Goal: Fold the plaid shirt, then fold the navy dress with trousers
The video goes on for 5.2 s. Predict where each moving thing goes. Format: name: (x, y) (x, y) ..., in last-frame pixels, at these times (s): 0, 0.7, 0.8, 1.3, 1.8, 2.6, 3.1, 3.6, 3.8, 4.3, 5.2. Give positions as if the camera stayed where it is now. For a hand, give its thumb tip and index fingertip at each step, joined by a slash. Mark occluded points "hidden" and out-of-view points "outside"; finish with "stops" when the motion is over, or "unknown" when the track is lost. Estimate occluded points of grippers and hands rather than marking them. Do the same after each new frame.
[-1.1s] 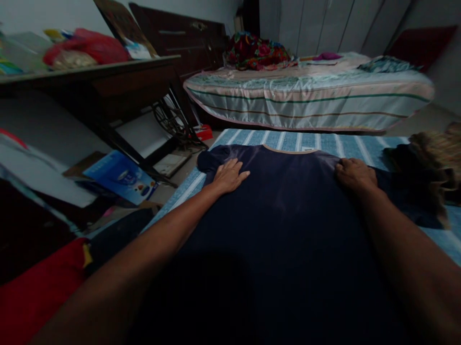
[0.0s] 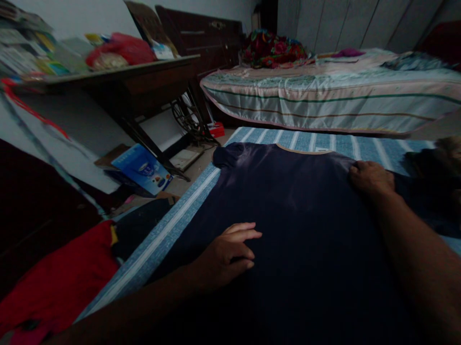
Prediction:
left hand: (253, 265)/(254, 266) (245, 248)/(246, 256) (241, 242)/(241, 250) (250, 257)/(249, 260) (245, 252)/(248, 261) (249, 260)/(251, 264) (243, 254)/(247, 263) (248, 259)/(250, 264) (249, 261)/(252, 266) (249, 264)/(257, 266) (178, 189)/(175, 193)

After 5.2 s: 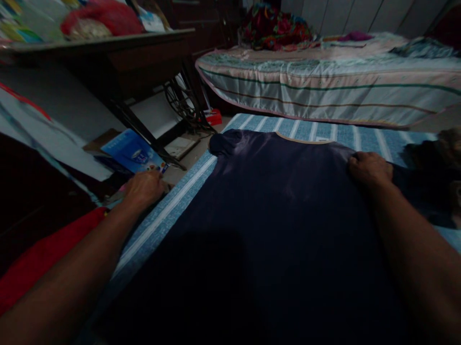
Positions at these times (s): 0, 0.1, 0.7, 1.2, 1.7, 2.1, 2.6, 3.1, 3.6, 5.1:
right hand: (351, 157)/(354, 162) (352, 158)/(354, 162) (353, 158)/(356, 162) (355, 155)/(357, 155) (336, 236)/(334, 220) (337, 270)/(338, 248) (337, 270)/(337, 248) (337, 268)/(336, 246) stops

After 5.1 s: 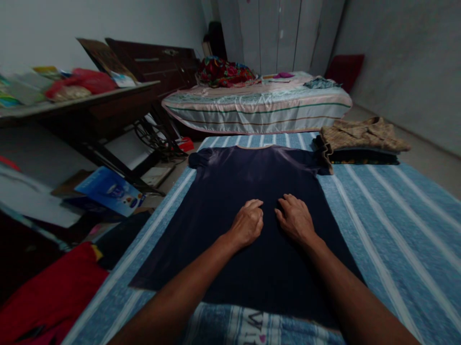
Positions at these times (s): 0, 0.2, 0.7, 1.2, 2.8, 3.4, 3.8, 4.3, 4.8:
left hand: (260, 218)/(262, 222) (261, 220)/(264, 223) (262, 221)/(266, 222) (264, 224)/(269, 219) (144, 219)/(146, 222) (212, 227)/(206, 213) (202, 228)/(196, 213) (194, 237)/(188, 221) (201, 244)/(195, 224)

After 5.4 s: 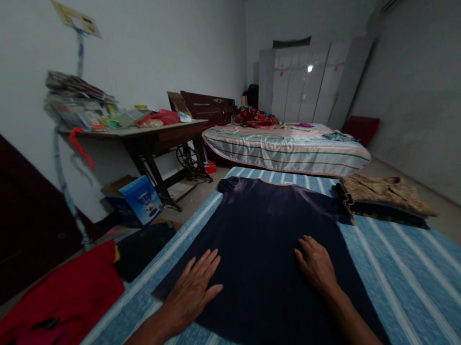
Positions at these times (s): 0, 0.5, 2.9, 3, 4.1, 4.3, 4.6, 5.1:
navy short-sleeved dress: (268, 241) (268, 241) hidden (261, 257) (263, 261) (263, 262) (261, 261) (258, 261)
left hand: (218, 287)/(222, 259) (201, 308)/(205, 277) unknown
right hand: (298, 250)/(298, 241) (298, 250)/(299, 241) (264, 267)/(265, 252) (199, 322)/(207, 289) (202, 304)/(201, 301) stops

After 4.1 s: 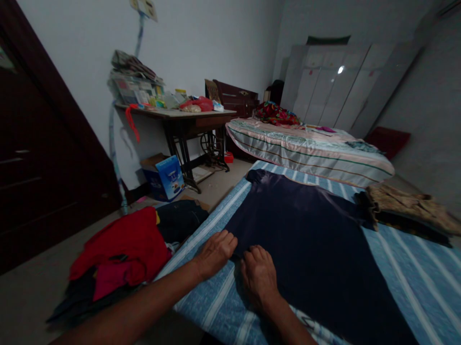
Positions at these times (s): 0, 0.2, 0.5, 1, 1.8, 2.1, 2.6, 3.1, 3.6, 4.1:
left hand: (229, 245)/(233, 251) (228, 243)/(228, 251) (221, 240)/(223, 245) (217, 241)/(217, 248) (206, 242)/(212, 247) (243, 236)/(250, 231) (248, 238)/(249, 222) (245, 254)/(244, 232) (238, 254)/(225, 231) (257, 240)/(244, 220)
right hand: (245, 260)/(242, 260) (245, 260)/(242, 259) (244, 260)/(241, 260) (243, 261)/(241, 259) (236, 267)/(236, 254) (235, 269)/(232, 251) (244, 264)/(242, 251) (303, 277)/(309, 256) (303, 277)/(309, 256) unknown

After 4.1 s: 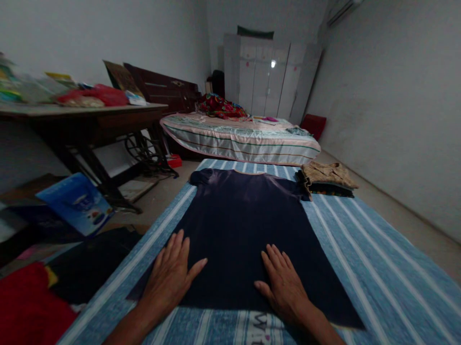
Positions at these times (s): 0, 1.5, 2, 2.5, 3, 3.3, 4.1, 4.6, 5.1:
left hand: (203, 261)/(186, 241) (199, 261)/(183, 244) (216, 250)/(201, 233) (219, 248)/(204, 233) (210, 249)/(194, 234) (210, 250)/(195, 234) unknown

